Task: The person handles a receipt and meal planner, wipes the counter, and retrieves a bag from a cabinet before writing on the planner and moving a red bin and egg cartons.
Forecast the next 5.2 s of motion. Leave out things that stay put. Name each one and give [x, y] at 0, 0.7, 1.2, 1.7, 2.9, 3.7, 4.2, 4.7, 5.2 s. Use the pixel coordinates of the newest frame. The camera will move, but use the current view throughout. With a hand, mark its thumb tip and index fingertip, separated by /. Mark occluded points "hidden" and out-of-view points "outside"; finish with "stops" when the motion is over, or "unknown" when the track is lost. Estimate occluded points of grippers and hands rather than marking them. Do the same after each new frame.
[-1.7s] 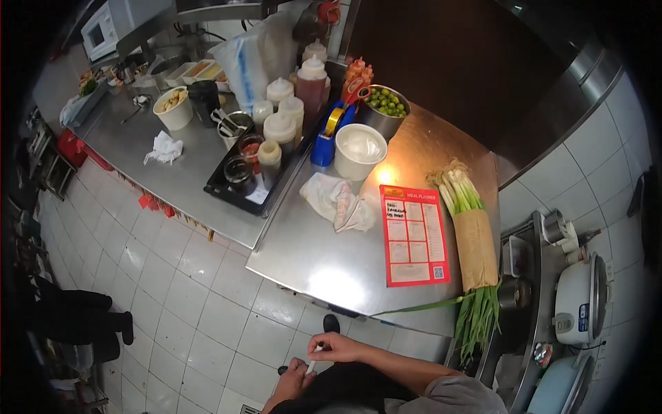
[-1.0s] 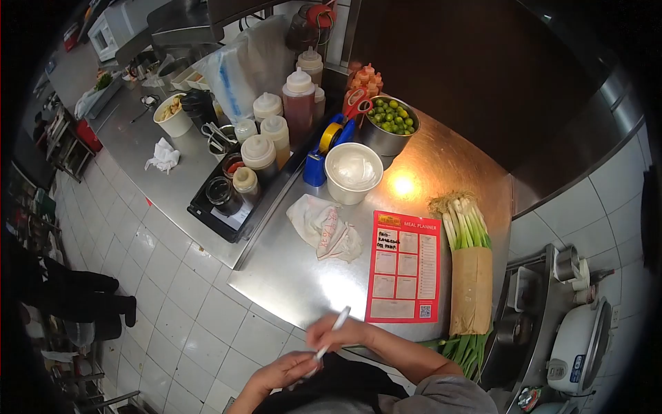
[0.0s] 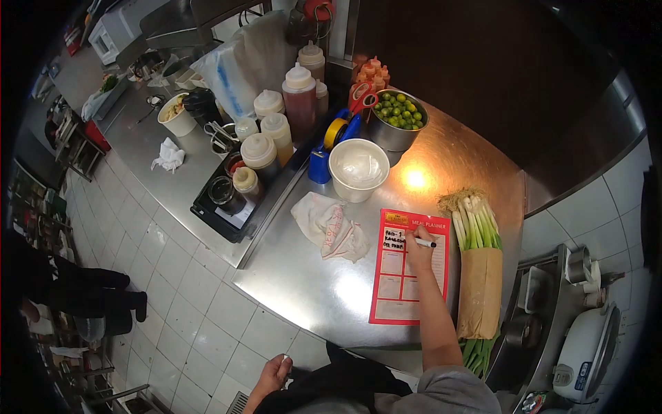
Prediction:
red meal planner sheet: [409, 268] [409, 268] [409, 268] [409, 268] [412, 268] [410, 258] [442, 40] hidden hidden
white marker pen: [421, 241] [289, 347] [236, 412] [271, 379] hidden hidden hidden hidden hidden
small crumpled paper receipt: [286, 358] [254, 366] hidden hidden hidden hidden hidden hidden hidden
left hand: [290, 359]/[288, 371] [269, 375]/[267, 366] outside/[237, 411] [237, 403]/[229, 390] [325, 313]/[327, 301] [312, 309]/[320, 298] [342, 85]/[377, 60] unknown
right hand: [408, 231]/[414, 241] [304, 329]/[282, 341] [227, 412]/outside [264, 379]/[261, 374] [418, 314]/[453, 295] [433, 292]/[444, 278] [502, 135]/[515, 100] unknown

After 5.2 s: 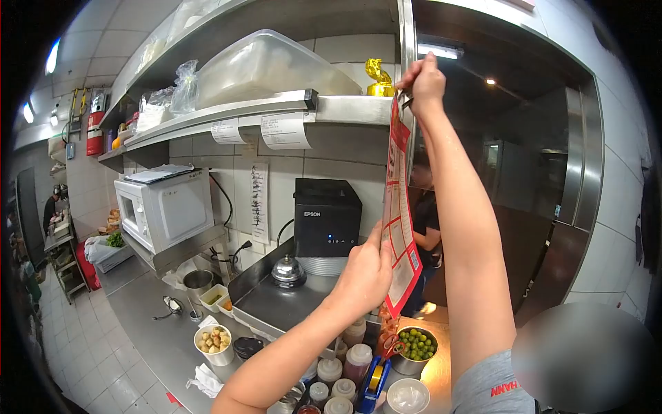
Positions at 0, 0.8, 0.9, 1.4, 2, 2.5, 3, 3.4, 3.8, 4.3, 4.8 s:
red meal planner sheet: [400, 207] [407, 195] [404, 203] [414, 269] hidden hidden hidden hidden hidden hidden hidden
left hand: [388, 241]/[384, 221] [394, 211]/[388, 196] [398, 210]/[392, 206] [216, 407]/outside outside outside outside outside outside outside outside
right hand: [433, 50]/[411, 67] [412, 60]/[398, 78] [432, 61]/[414, 68] [475, 389]/[468, 390] outside outside outside outside outside outside outside

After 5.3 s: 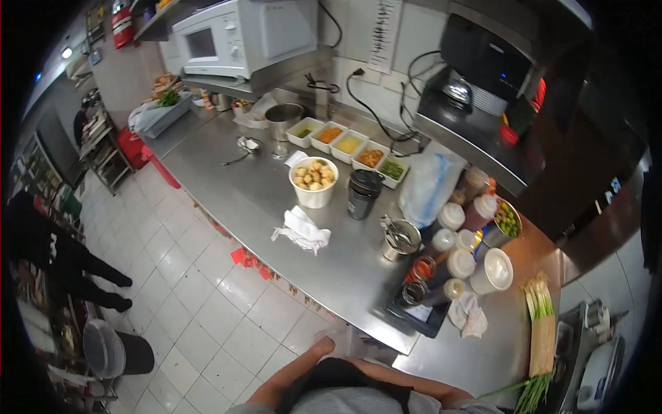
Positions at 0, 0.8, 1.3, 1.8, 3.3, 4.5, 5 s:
white wiping cloth: [303, 230] [292, 226] [280, 167] [266, 182] [365, 245] [458, 346] [458, 346]
left hand: [336, 340]/[333, 333] [270, 280]/[277, 285] [210, 169]/[214, 159] [253, 147]/[251, 138] [250, 185]/[253, 174] [488, 279]/[507, 268] [377, 198]/[379, 171]
right hand: [344, 375]/[343, 374] [287, 237]/[281, 223] [256, 172]/[262, 160] [256, 179]/[254, 169] [352, 255]/[359, 241] outside outside

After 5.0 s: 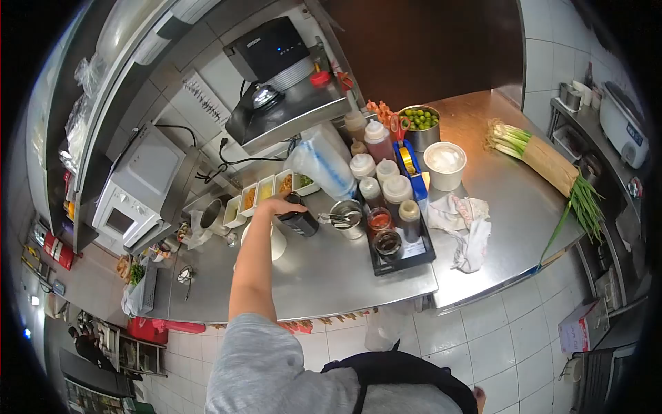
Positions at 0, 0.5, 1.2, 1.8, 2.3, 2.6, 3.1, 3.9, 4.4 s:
black lidded tumbler: [298, 217] [298, 212] [301, 209] [308, 194] stops
left hand: [299, 211]/[288, 192] [298, 211]/[291, 190] [300, 214]/[296, 183] [311, 204]/[295, 176] [512, 293]/[534, 282] [503, 285]/[512, 285] [497, 282]/[502, 285] [503, 283]/[506, 284] [494, 281]/[499, 285]
right hand: [469, 391]/[474, 386] [438, 413]/[441, 411] [447, 402]/[449, 399] [448, 405]/[450, 402] [483, 383]/[485, 380] [503, 345]/[506, 341] [531, 236]/[537, 229] [496, 258]/[500, 247] [518, 195]/[515, 186]

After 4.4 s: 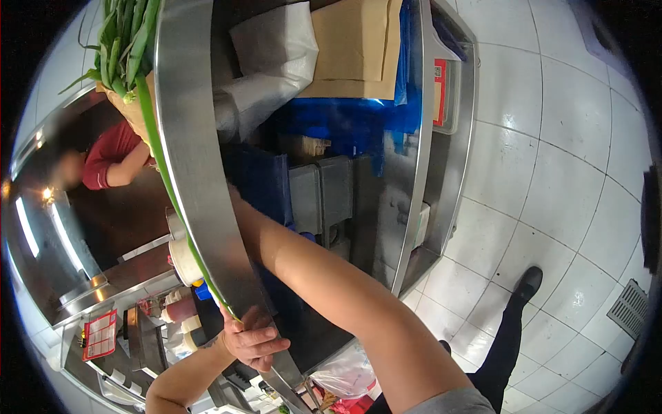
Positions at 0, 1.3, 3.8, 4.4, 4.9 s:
right hand: [185, 199]/[188, 176] [272, 95]/[265, 83] unknown

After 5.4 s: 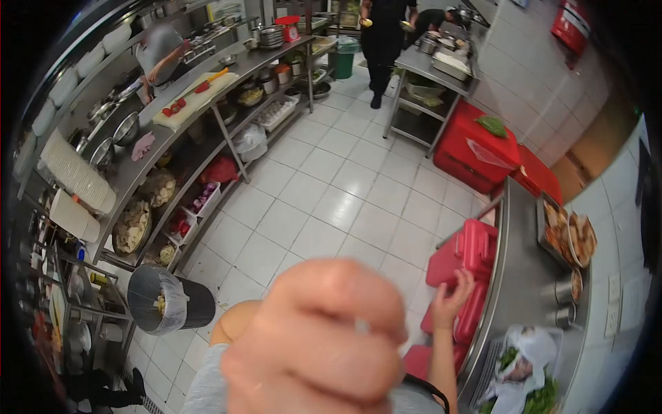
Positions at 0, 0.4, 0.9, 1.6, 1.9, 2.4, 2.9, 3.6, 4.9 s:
left hand: outside/[363, 390] [490, 96]/[476, 100] [353, 204]/[351, 209] [466, 115]/[465, 115] [463, 136]/[463, 139] [482, 139]/[481, 140] [521, 155]/[521, 157] [548, 178]/[545, 179] [583, 215]/[581, 216]
right hand: [446, 289]/[458, 275] [502, 294]/[512, 286] [518, 201]/[522, 196] [526, 183]/[531, 184] [526, 168]/[528, 166] [516, 187]/[516, 190] [524, 204]/[523, 206] [557, 224]/[555, 228] [615, 267]/[616, 268]

